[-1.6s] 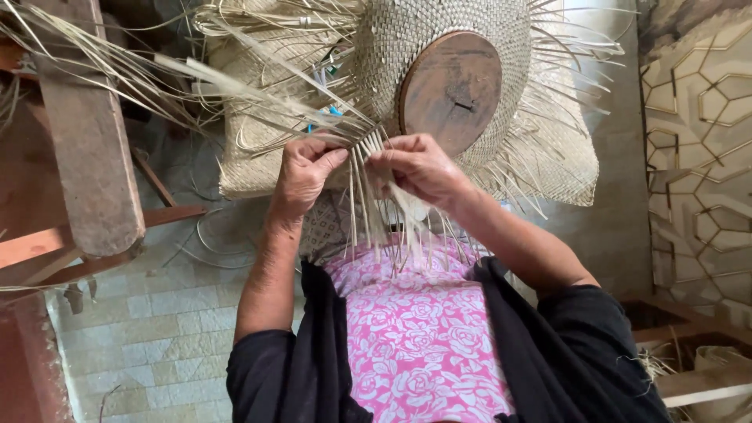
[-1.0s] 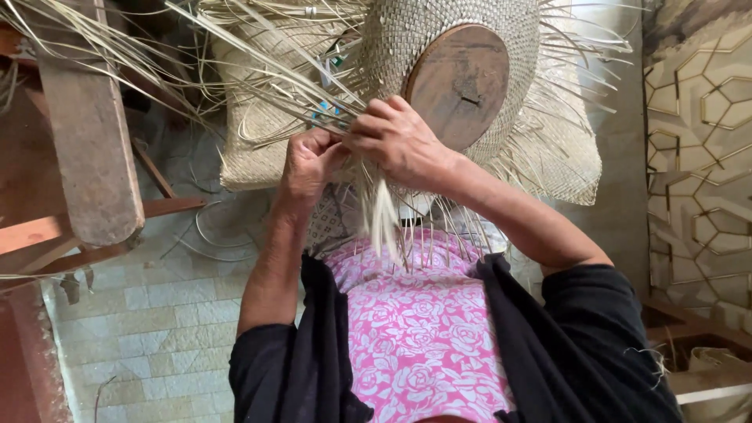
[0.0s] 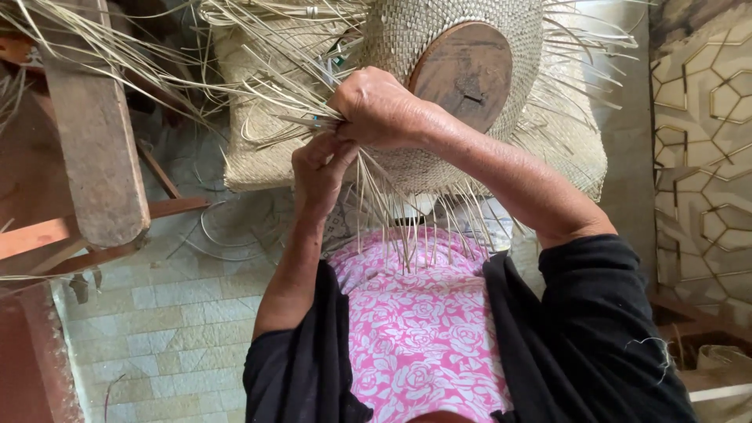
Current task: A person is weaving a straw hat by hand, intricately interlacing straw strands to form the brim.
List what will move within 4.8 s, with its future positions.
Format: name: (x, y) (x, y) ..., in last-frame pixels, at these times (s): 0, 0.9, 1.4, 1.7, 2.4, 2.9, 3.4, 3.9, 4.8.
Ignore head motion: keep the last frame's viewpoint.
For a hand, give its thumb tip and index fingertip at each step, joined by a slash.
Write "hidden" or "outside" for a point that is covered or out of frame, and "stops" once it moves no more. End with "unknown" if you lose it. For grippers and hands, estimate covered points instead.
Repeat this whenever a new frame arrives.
left hand: (357, 143)/(352, 148) (354, 136)/(357, 141) (369, 142)/(366, 148) (365, 136)/(353, 159) (366, 125)/(364, 148) (367, 133)/(361, 149) (363, 124)/(356, 149) (378, 135)/(364, 146) (372, 134)/(373, 130)
right hand: (328, 130)/(353, 125) (352, 135)/(361, 128) (345, 135)/(355, 139) (346, 122)/(369, 127) (361, 142)/(372, 142) (356, 128)/(374, 122) (378, 156)/(380, 151) (356, 111)/(369, 112) (352, 114)/(363, 112)

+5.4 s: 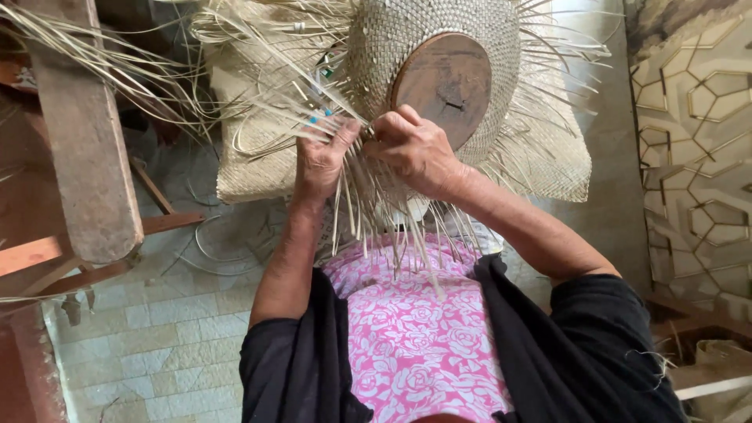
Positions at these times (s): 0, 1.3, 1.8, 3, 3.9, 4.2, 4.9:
left hand: (361, 122)/(358, 123) (373, 135)/(368, 133) (363, 128)/(359, 131) (378, 128)/(367, 131) (368, 133)/(361, 124) (374, 134)/(364, 125) (367, 127)/(370, 133)
right hand: (378, 138)/(366, 155) (351, 113)/(364, 120) (361, 110)/(372, 115) (358, 103)/(369, 103) (366, 103)/(372, 117) (357, 112)/(366, 117) (374, 124)/(376, 126)

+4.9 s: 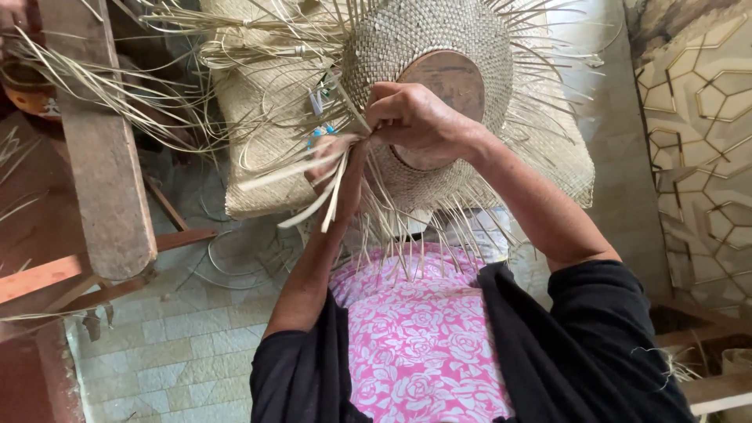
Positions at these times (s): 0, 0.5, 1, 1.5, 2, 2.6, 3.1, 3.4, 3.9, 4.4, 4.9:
left hand: (364, 140)/(368, 145) (366, 147)/(353, 125) (368, 142)/(360, 142) (369, 146)/(357, 148) (373, 155)/(370, 158) (371, 164)/(361, 155) (350, 175)/(349, 174) (349, 179)/(349, 175) (347, 176)/(350, 178) (351, 178)/(353, 191) (353, 173)/(346, 186)
right hand: (370, 137)/(371, 139) (345, 179)/(341, 182) (418, 146)/(421, 133) (438, 105)/(445, 132) (450, 100)/(453, 129) (446, 103)/(451, 130) (438, 110)/(452, 127) (398, 161)/(396, 184) (363, 192)/(380, 197) (349, 181)/(357, 186) (336, 171)/(343, 174)

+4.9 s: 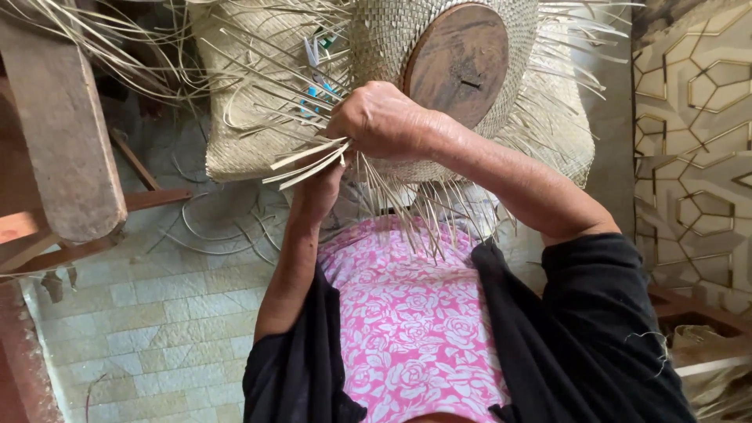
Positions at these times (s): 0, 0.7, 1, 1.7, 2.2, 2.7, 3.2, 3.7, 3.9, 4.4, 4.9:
left hand: (361, 144)/(352, 158) (358, 156)/(360, 144) (352, 145)/(357, 142) (362, 141)/(363, 159) (367, 136)/(368, 147) (362, 138)/(364, 139) (371, 132)/(369, 138) (360, 132)/(358, 131) (374, 129)/(369, 129) (371, 131)/(365, 143) (379, 125)/(368, 126)
right hand: (341, 140)/(348, 144) (355, 156)/(364, 157) (359, 150)/(365, 156) (331, 126)/(359, 126) (371, 151)/(370, 150) (349, 139)/(365, 135) (370, 135)/(373, 140) (371, 142)/(373, 145) (381, 147)/(374, 150) (353, 120)/(377, 116) (392, 139)/(385, 148)

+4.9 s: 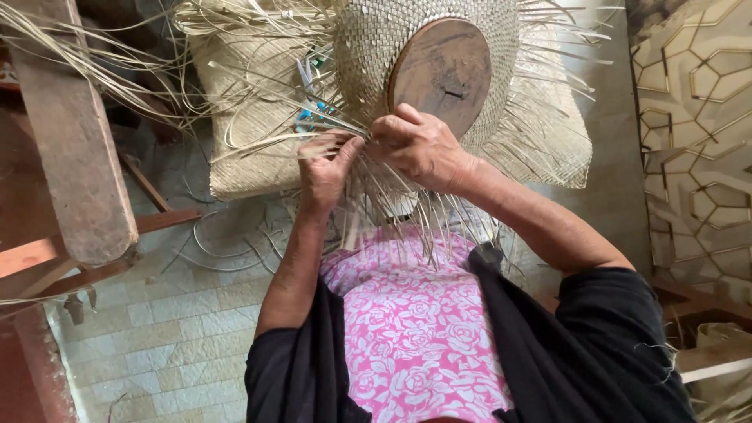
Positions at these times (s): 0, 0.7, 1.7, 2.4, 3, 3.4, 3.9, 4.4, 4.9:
left hand: (368, 136)/(358, 137) (356, 144)/(362, 138) (357, 130)/(359, 136) (367, 130)/(362, 137) (364, 125)/(364, 126) (364, 128)/(361, 129) (375, 126)/(355, 122) (353, 129)/(342, 128) (238, 140)/(283, 151)
right hand: (378, 149)/(373, 158) (353, 143)/(366, 146) (378, 140)/(382, 147) (347, 118)/(362, 120) (367, 137)/(386, 140) (388, 158)/(404, 155) (354, 202)/(371, 144) (374, 190)/(370, 183) (367, 181)/(365, 173)

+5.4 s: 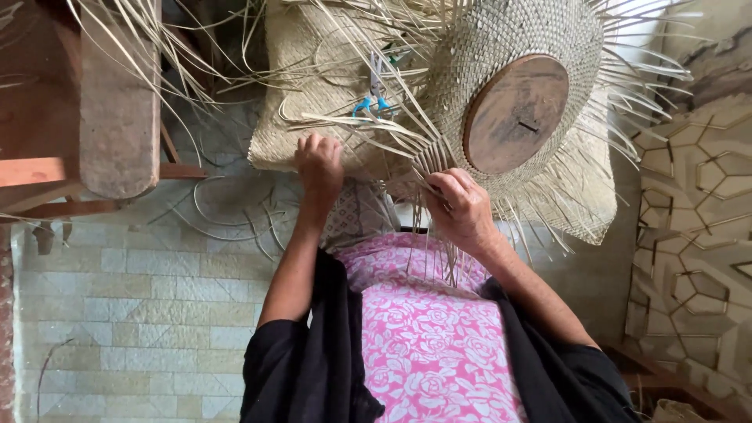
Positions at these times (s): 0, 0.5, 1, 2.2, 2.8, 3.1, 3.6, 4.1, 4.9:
woven straw hat on wooden form: (512, 92) (513, 92) (513, 92) (510, 95) (514, 89) (512, 88) (514, 86) (512, 83) (518, 112)
left hand: (341, 148)/(334, 149) (382, 150)/(373, 144) (342, 136)/(337, 153) (314, 145)/(298, 146) (294, 154)/(287, 147) (294, 84)/(294, 78) (314, 65)/(311, 64) (316, 60)/(310, 63) (420, 214)/(408, 155)
right hand: (427, 188)/(427, 182) (429, 185)/(427, 180) (429, 184)/(428, 180) (422, 183)/(423, 180) (426, 187)/(425, 185) (427, 191)/(427, 186) (426, 184)/(428, 181) (426, 182)/(427, 178) (439, 199)/(440, 195)

